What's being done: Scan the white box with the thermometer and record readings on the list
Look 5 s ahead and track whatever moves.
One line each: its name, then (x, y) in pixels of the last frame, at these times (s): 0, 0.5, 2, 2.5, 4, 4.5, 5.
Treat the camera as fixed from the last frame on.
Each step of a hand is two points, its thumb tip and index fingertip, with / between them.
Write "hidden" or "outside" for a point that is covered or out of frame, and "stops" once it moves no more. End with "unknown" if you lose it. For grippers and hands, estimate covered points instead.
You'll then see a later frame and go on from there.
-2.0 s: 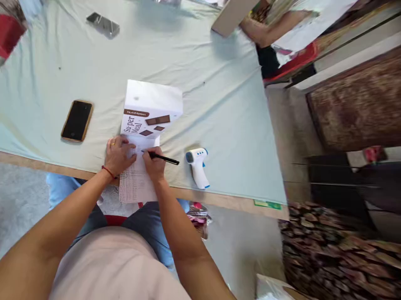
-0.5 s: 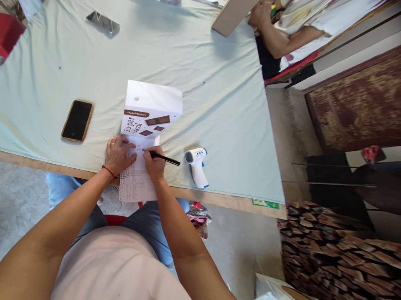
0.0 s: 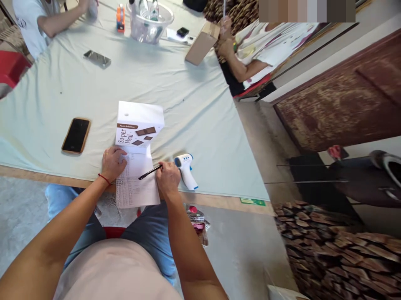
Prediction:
white Super Meal box: (139, 124) hidden (130, 130) (130, 129) hidden (138, 129) (143, 127)
white and blue infrared thermometer: (185, 169) (184, 164) (141, 134) (144, 136) (188, 173) stops
black pen: (150, 172) (168, 169) (168, 169) (168, 169) (150, 167) (164, 171) (149, 164)
right hand: (160, 168)/(158, 163) (178, 170)/(186, 164) (135, 138)/(136, 147) (138, 142)/(139, 152) (162, 169)/(159, 167) (148, 164)/(148, 164) (136, 163)/(137, 164)

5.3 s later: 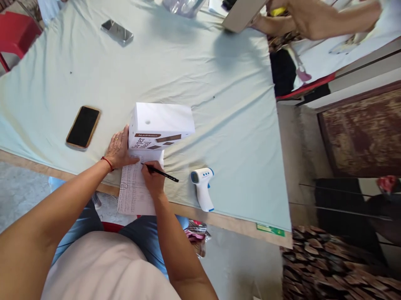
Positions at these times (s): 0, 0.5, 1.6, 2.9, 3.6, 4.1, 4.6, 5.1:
white Super Meal box: (160, 126) (162, 126) (161, 125) (161, 126) (147, 122) stops
white and blue infrared thermometer: (202, 187) (202, 187) (202, 187) (202, 187) (200, 177) (165, 163) (154, 157) (153, 157)
black pen: (160, 172) (160, 173) (162, 173) (173, 180) stops
left hand: (137, 160)/(130, 125) (137, 160)/(130, 124) (136, 158)/(129, 124) (137, 148)/(130, 125) (127, 135)/(126, 129) stops
right hand: (144, 166)/(144, 167) (144, 166)/(144, 167) (147, 166)/(145, 167) (160, 163)/(159, 160) (191, 181)/(201, 175) (158, 167)/(157, 172) (146, 160)/(147, 166) (144, 159)/(144, 164)

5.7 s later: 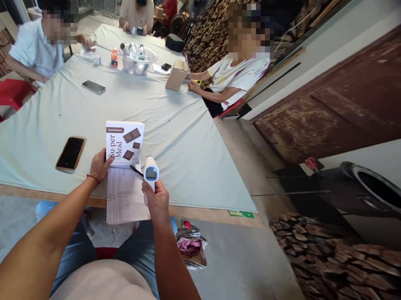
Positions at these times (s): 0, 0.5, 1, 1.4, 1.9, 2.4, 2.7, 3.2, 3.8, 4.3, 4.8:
white Super Meal box: (124, 144) (125, 145) (129, 146) (131, 149) stops
white and blue infrared thermometer: (150, 175) (173, 177) (172, 181) stops
black pen: (137, 172) (137, 172) (135, 176) (144, 185) (129, 178) (129, 180) (131, 180) (133, 181) (136, 180) (139, 181) (142, 181)
left hand: (112, 156)/(110, 152) (116, 160)/(112, 152) (118, 163)/(111, 149) (119, 167)/(113, 151) (121, 173)/(113, 149) (119, 172)/(112, 148) (121, 173)/(112, 148) (120, 172)/(112, 148) (120, 172)/(113, 149) (120, 172)/(113, 150) (118, 169)/(113, 150)
right hand: (143, 182)/(142, 179) (169, 184)/(177, 177) (147, 183)/(146, 180) (149, 180)/(149, 180) (129, 179)/(129, 179) (128, 180)/(128, 180) (128, 180)/(128, 180) (129, 180)/(129, 181) (130, 180)/(130, 180) (130, 180)/(131, 180) (133, 178)/(133, 178)

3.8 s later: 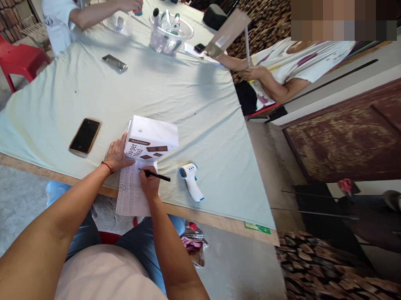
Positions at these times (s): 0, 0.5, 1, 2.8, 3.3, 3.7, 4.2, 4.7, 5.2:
white Super Meal box: (151, 138) (151, 138) (150, 139) (145, 130) (146, 131) (143, 130) (140, 129) (145, 135) (149, 135)
white and blue infrared thermometer: (190, 180) (190, 180) (190, 180) hidden (147, 156) (182, 166) (219, 180) (187, 176) (187, 186)
left hand: (132, 161)/(127, 135) (132, 161)/(128, 136) (130, 158)/(128, 136) (126, 144)/(125, 139) (126, 144)/(125, 139) (125, 143)/(124, 138) (126, 142)/(124, 138) (128, 154)/(126, 138) (129, 152)/(121, 146)

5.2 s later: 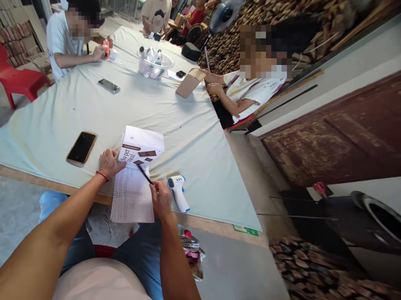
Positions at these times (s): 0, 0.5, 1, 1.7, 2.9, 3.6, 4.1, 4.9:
white and blue infrared thermometer: (178, 191) (178, 191) (178, 191) (178, 191) (178, 191) (178, 191) (178, 191) (170, 165)
black pen: (146, 176) (150, 184) (147, 184) (147, 184) (147, 184) (152, 188) (142, 185) (138, 185)
left hand: (124, 162)/(117, 156) (127, 168)/(119, 167) (127, 169)/(119, 167) (127, 168)/(119, 168) (126, 168)/(118, 168) (121, 163)/(119, 154) (124, 163)/(121, 148) (117, 152)/(118, 148)
right hand: (150, 184)/(150, 185) (136, 179)/(137, 179) (134, 180)/(133, 180) (135, 180)/(134, 180) (135, 180)/(135, 181) (143, 178)/(141, 176) (152, 188)/(151, 184) (164, 168)/(159, 172)

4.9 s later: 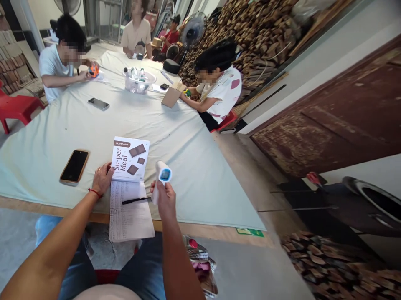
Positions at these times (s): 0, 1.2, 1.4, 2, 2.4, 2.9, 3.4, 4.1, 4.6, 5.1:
white Super Meal box: (130, 158) (129, 159) (130, 160) (127, 157) (129, 160) (134, 162) (133, 165) (133, 164) (136, 164) (137, 164)
white and blue infrared thermometer: (162, 177) (137, 162) (143, 168) (171, 185) (174, 190) (176, 201) stops
black pen: (137, 199) (137, 199) (137, 199) (137, 199) (137, 199) (136, 198) (156, 204) (150, 198) (146, 198) (146, 199)
left hand: (111, 168)/(112, 164) (112, 170)/(113, 165) (112, 170)/(113, 165) (112, 167)/(112, 163) (116, 178)/(113, 167) (119, 181)/(115, 166) (120, 185)/(113, 162) (120, 185)/(114, 162) stops
right hand: (157, 180)/(154, 185) (133, 166)/(134, 174) (137, 173)/(139, 179) (161, 191)/(158, 194) (171, 198)/(176, 192) (149, 198)/(143, 197) (139, 193)/(138, 193) (134, 193)/(134, 192) (132, 194)/(131, 196) (131, 195)/(130, 196)

